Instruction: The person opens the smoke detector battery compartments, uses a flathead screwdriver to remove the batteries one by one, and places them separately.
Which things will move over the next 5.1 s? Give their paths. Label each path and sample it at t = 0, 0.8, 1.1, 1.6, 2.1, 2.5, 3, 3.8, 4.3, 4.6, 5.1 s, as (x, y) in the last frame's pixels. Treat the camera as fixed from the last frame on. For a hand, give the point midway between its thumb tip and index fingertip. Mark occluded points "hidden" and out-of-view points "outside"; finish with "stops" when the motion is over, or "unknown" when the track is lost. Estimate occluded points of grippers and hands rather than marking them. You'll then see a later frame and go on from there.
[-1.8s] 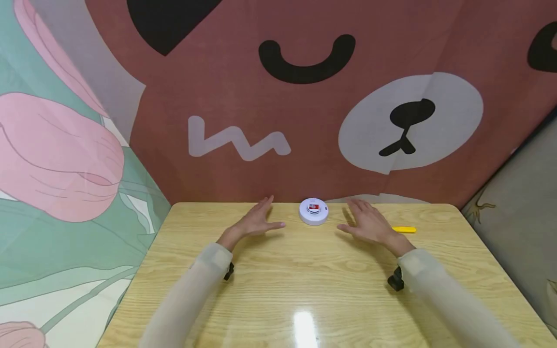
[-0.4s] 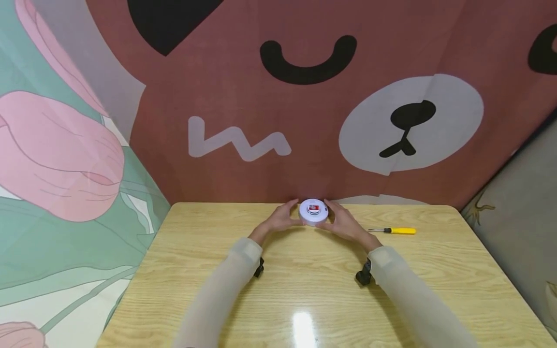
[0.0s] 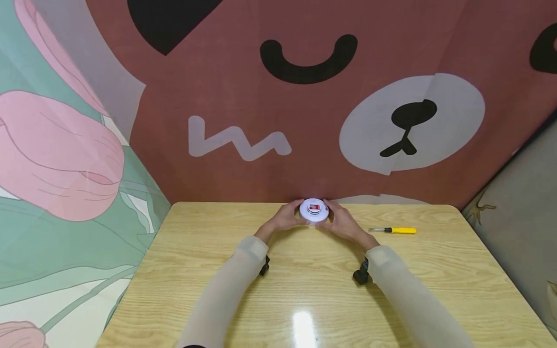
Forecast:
white round smoke detector: (314, 211) (314, 211) (313, 214) (312, 221) (311, 231) (309, 238) (309, 243) (308, 237) (310, 242) stops
left hand: (309, 211) (310, 212) (310, 215) (308, 222) (307, 233) (306, 241) (308, 244) (308, 234) stops
right hand: (323, 212) (322, 213) (320, 216) (318, 223) (317, 234) (316, 239) (316, 243) (317, 242) (318, 237) stops

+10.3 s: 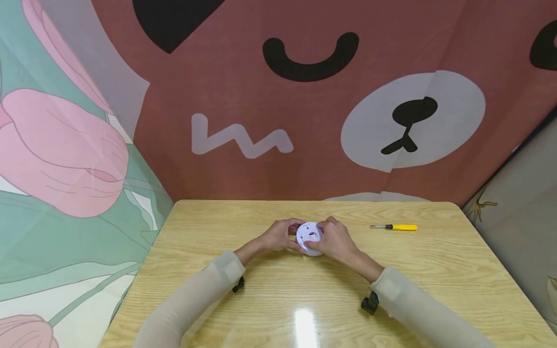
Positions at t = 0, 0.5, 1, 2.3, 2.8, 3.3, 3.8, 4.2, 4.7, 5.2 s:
white mounting plate cover: (311, 236) (311, 235) (311, 234) (347, 230) (363, 238) (381, 242) (396, 248) (407, 249) (414, 251) (415, 251)
right hand: (313, 237) (314, 237) (316, 235) (351, 233) (367, 240) (384, 245) (398, 251) (407, 253) (415, 255) (414, 249)

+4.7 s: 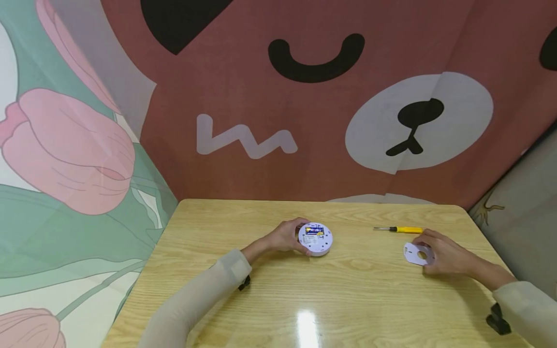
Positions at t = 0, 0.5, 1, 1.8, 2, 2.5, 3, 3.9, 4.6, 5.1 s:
right hand: (420, 258) (418, 252) (411, 237) (398, 229) (396, 231) (394, 232) (393, 231) (397, 227) (398, 223) (392, 222)

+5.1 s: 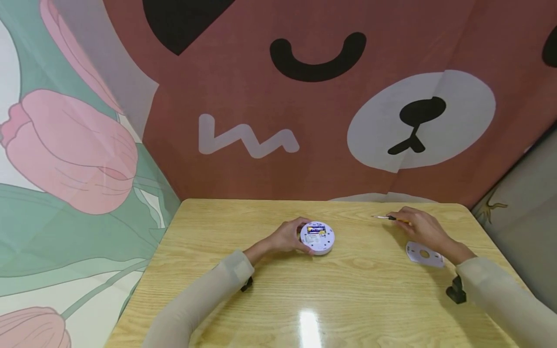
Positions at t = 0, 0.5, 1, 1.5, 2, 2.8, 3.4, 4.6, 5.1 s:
yellow-handled screwdriver: (397, 219) (391, 218) (385, 214) (375, 213) (365, 213) (351, 216) (343, 218) (330, 215) (335, 219)
right hand: (394, 221) (389, 219) (382, 217) (372, 216) (366, 216) (354, 219) (347, 222) (340, 218) (344, 222)

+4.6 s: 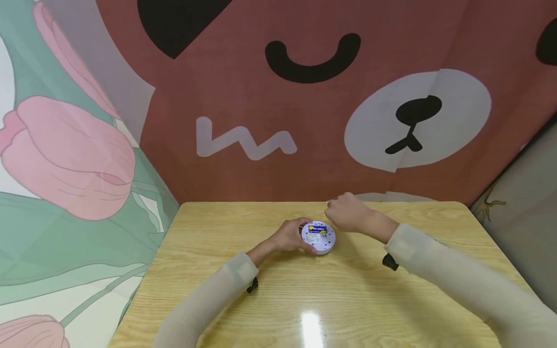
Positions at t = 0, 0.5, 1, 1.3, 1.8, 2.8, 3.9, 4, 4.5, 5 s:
yellow-handled screwdriver: (329, 216) (334, 220) (341, 224) (343, 227) (347, 230) (348, 233) (360, 223) (361, 224) (357, 216) (354, 213)
left hand: (318, 237) (318, 237) (318, 237) (317, 237) (317, 237) (317, 237) (310, 231) (308, 231) (310, 228) (313, 234)
right hand: (339, 219) (343, 222) (342, 227) (344, 229) (344, 231) (344, 234) (356, 226) (356, 225) (356, 218) (352, 217)

